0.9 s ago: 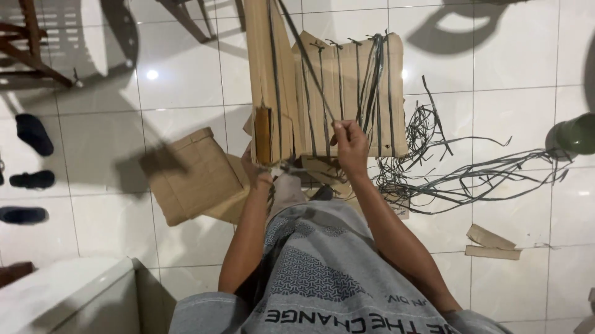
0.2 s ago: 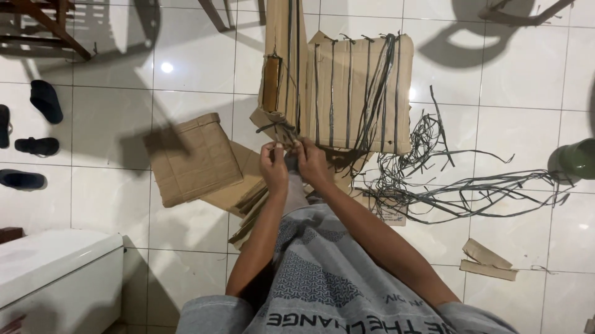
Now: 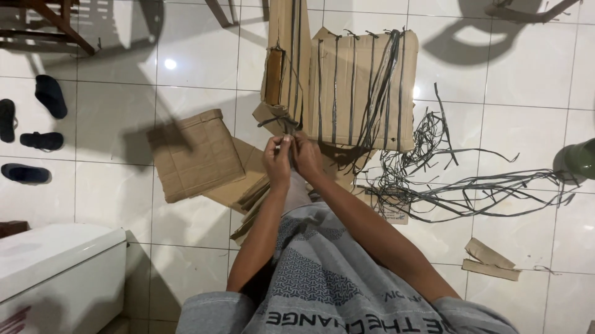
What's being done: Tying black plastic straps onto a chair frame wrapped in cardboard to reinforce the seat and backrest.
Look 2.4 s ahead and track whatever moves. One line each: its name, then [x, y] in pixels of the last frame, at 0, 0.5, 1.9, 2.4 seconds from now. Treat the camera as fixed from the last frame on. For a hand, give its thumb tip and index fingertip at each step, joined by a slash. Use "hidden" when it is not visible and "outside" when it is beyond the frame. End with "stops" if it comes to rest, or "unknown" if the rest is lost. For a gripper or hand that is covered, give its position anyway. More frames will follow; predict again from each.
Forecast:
black plastic strap: [297, 97] [301, 95] [325, 96] [327, 98]
left hand: [287, 137]/[289, 141] [290, 121]/[290, 122] [312, 157]/[315, 154] [308, 162]/[310, 153]
right hand: [291, 141]/[297, 151] [303, 149]/[303, 147] [314, 141]/[321, 150] [314, 149]/[316, 148]

